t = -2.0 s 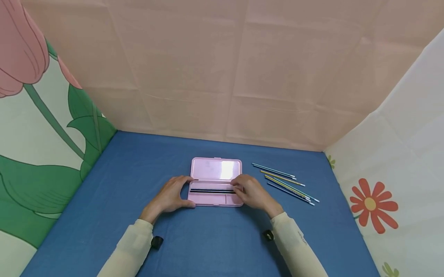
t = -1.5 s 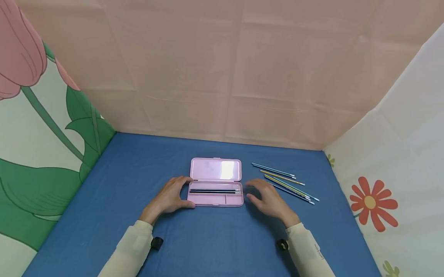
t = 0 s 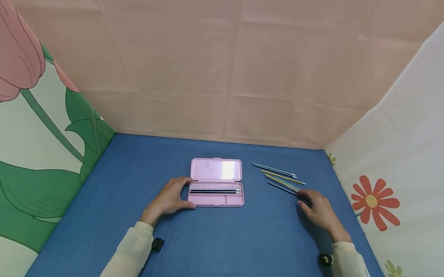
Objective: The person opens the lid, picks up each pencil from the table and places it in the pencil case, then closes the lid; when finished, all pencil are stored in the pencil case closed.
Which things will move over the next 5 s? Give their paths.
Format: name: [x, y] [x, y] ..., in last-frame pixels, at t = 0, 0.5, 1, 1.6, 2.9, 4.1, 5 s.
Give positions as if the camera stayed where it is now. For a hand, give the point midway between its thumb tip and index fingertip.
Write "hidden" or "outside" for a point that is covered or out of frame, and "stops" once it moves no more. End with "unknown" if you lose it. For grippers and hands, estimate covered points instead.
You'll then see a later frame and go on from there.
dark blue pencil: [289, 193] [288, 194] [287, 196] [255, 188] [213, 188] stops
right hand: [295, 198] [297, 202] [295, 202] [263, 191] [221, 186] [244, 187] [294, 192]

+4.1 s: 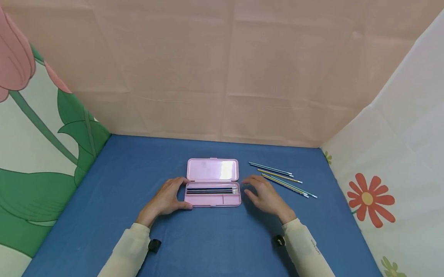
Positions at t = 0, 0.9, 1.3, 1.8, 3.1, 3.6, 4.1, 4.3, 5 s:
dark blue pencil: [285, 187] [285, 187] [283, 188] [281, 192] [226, 185] [211, 185] stops
right hand: [241, 187] [290, 191] [289, 195] [289, 198] [234, 187] [221, 185] [217, 185] [216, 186] [227, 184]

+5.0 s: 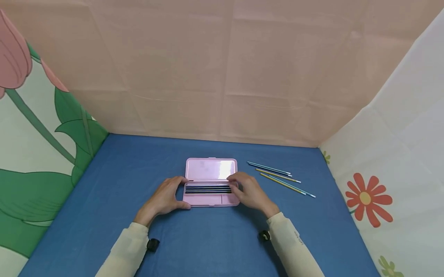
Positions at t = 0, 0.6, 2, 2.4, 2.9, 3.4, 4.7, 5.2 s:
yellow pencil: [283, 184] [283, 184] [283, 184] [281, 185] [279, 187] [278, 188] [233, 189] [217, 189]
right hand: [225, 184] [252, 183] [287, 188] [285, 188] [284, 192] [284, 192] [244, 191] [226, 191]

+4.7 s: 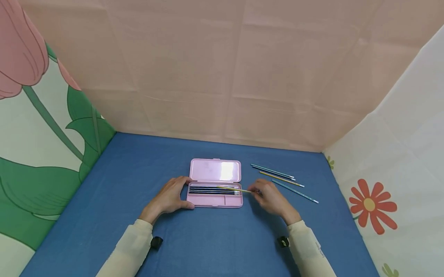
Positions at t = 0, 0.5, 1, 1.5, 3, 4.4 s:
yellow pencil: [237, 189] [221, 189] [213, 191] stops
right hand: [247, 193] [230, 192] [220, 191] [217, 192] [259, 188] [298, 197]

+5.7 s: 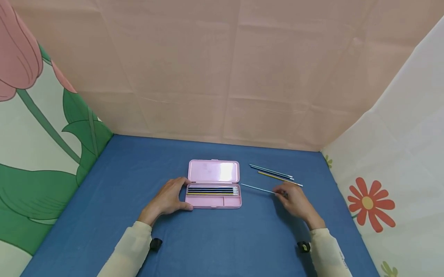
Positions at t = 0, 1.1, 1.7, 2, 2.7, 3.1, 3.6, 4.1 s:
light blue pencil: [263, 190] [215, 190] stops
right hand: [272, 193] [226, 190] [219, 191] [218, 191] [226, 188] [251, 183] [278, 182] [288, 181]

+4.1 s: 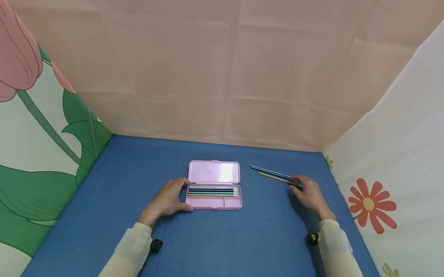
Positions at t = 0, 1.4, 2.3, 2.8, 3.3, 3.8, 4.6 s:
yellow pencil: [280, 179] [274, 182] [220, 189] [212, 190] stops
right hand: [288, 182] [280, 187] [232, 190] [220, 189] [217, 190] [217, 191] [258, 180]

